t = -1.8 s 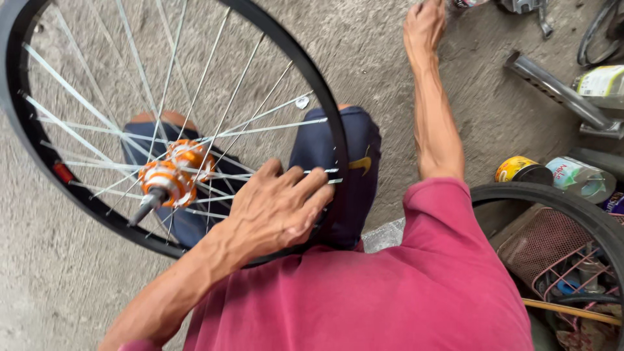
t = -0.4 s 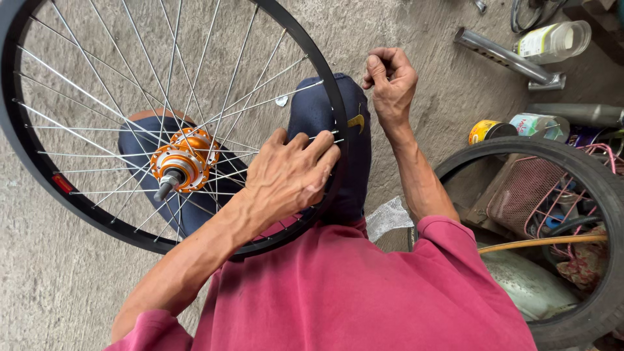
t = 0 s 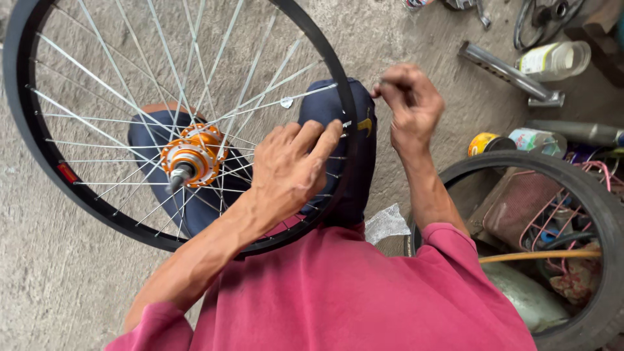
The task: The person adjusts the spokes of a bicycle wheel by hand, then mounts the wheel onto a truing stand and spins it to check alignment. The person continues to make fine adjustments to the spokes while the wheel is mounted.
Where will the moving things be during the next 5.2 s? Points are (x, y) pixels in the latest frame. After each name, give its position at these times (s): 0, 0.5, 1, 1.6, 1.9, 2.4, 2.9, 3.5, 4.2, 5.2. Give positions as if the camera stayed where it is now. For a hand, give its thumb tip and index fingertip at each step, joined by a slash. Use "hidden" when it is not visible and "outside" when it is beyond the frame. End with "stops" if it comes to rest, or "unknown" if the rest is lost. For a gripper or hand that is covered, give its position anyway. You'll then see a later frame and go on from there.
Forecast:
left hand: (319, 159)/(338, 124) (321, 156)/(329, 123) (319, 158)/(326, 127) (333, 133)/(332, 128) (332, 137)/(331, 131) stops
right hand: (384, 84)/(386, 81) (353, 124)/(360, 108) (352, 121)/(357, 101) (349, 127)/(357, 107) (345, 124)/(347, 117) (346, 128)/(348, 120) (343, 134)/(350, 124) (342, 139)/(352, 126) stops

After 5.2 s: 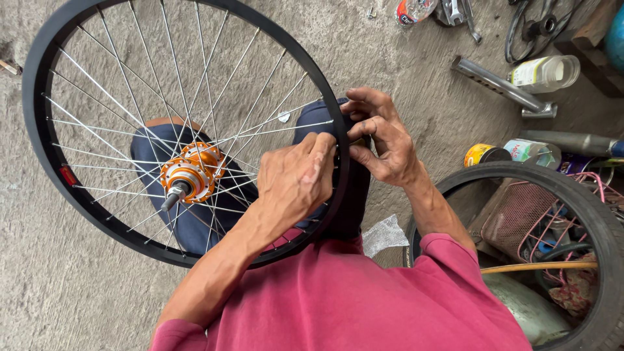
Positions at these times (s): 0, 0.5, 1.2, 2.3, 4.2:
black bicycle wheel with orange hub: (187, 137) (187, 134) (211, 156) hidden (123, 104)
left hand: (332, 151)/(330, 144) (335, 151)/(333, 142) (316, 190)/(311, 159) unknown
right hand: (343, 151)/(349, 138) (352, 130)/(347, 124) (309, 80)/(301, 42) outside outside

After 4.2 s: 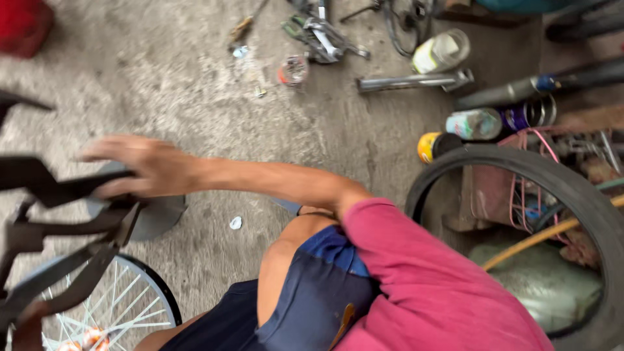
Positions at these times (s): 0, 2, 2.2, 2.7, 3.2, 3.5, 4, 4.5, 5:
dark metal truing stand: (88, 210) outside outside outside outside outside outside (52, 231) (77, 239)
Y-shaped socket wrench: hidden (152, 111) (143, 131) (144, 104) (140, 108) (142, 111) (146, 127) (171, 104) (149, 175)
left hand: (121, 247)/(83, 229) outside outside outside (15, 228)/outside (26, 230)/outside (23, 231)/(3, 259) (240, 243)/(221, 233) (211, 276)/(194, 279)
right hand: (118, 196)/(99, 164) (143, 114)/(150, 113) (121, 143)/(130, 142) (128, 119)/(135, 116) (127, 119)/(140, 124) (130, 122)/(143, 120) (147, 132)/(151, 129) (178, 109)/(153, 124) (227, 205)/(217, 198)

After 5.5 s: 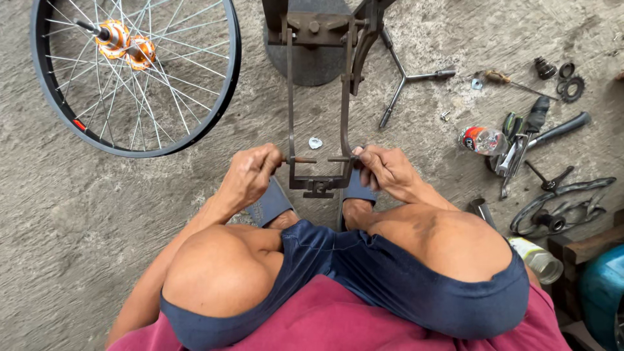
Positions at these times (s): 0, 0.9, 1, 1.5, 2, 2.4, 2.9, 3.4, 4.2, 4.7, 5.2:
black bicycle wheel with orange hub: (135, 54) (135, 54) (135, 54) (135, 54) outside hidden outside outside outside outside outside
dark metal truing stand: (317, 44) (336, 46) (336, 44) (331, 36) (310, 36) (243, 21) stops
left hand: (279, 159)/(275, 163) (285, 164)/(281, 157) (285, 161)/(281, 157) (162, 135)/(182, 125) (31, 87)/outside unknown
right hand: (360, 163)/(357, 156) (376, 164)/(372, 161) (375, 161)/(371, 166) (386, 134)/(400, 108) outside (482, 35)/(484, 23) (188, 176)/(208, 153) (309, 121)/(335, 141) (289, 118)/(310, 122) (270, 128)/(290, 135) (268, 126)/(291, 130)

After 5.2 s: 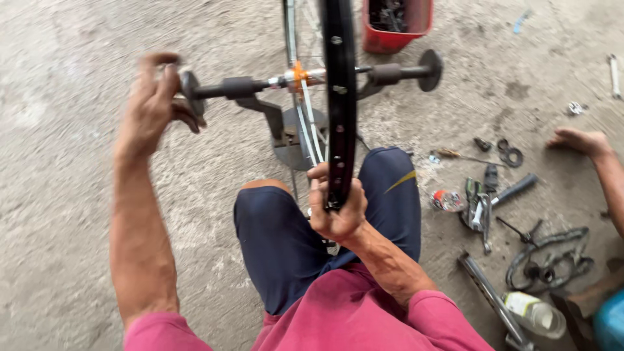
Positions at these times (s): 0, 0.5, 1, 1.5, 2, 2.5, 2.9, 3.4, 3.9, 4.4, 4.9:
black bicycle wheel with orange hub: (322, 78) (330, 81) (329, 85) (334, 86) (332, 87) (332, 89) (329, 86) (331, 83) (320, 68) stops
left hand: (190, 84)/(176, 48) (197, 85)/(196, 60) (194, 76)/(197, 59) (201, 85)/(198, 58) (208, 77)/(215, 68) (202, 75)/(212, 64) (207, 72)/(219, 76) (198, 89)/(208, 70) (207, 91)/(211, 64) (186, 81)/(187, 37) (178, 69)/(183, 38)
right hand: (316, 184)/(330, 181) (317, 187)/(330, 187) (315, 188)/(329, 184) (308, 193)/(324, 189) (306, 193)/(320, 190) (312, 189)/(326, 184) (313, 189)/(326, 186) (314, 194)/(327, 192) (360, 207)/(373, 181) (469, 49)/(446, 51) (445, 70)/(445, 35)

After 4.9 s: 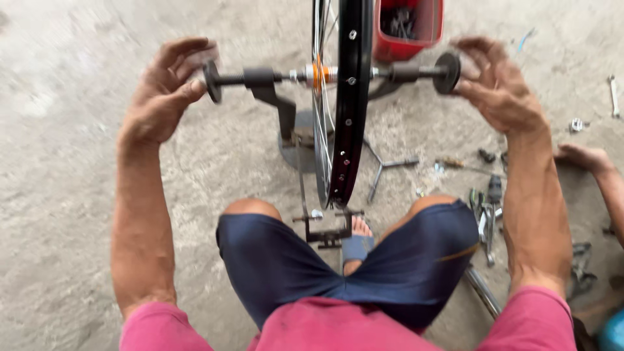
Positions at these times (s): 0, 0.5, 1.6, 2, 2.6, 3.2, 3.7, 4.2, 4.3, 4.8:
black bicycle wheel with orange hub: (343, 76) (343, 76) (343, 76) (343, 76) (323, 105) (309, 108) (370, 84) (381, 88) (373, 86) (356, 75)
dark metal truing stand: (300, 138) (300, 138) (314, 144) (310, 143) (293, 137) stops
left hand: (206, 76)/(211, 48) (211, 76)/(212, 42) (214, 76)/(225, 65) (181, 56)/(204, 72) (357, 252)/(317, 199) (348, 220)/(302, 183) (330, 150)/(326, 130) (353, 157)/(352, 137) (348, 158)/(355, 140) (345, 132)/(348, 111)
right hand: (460, 80)/(459, 46) (452, 73)/(443, 39) (446, 58)/(426, 55) (446, 54)/(430, 54) (377, 162)/(370, 137) (332, 150)/(347, 109) (380, 142)/(368, 115) (370, 144)/(365, 121) (376, 148)/(370, 124) (374, 160)/(358, 128)

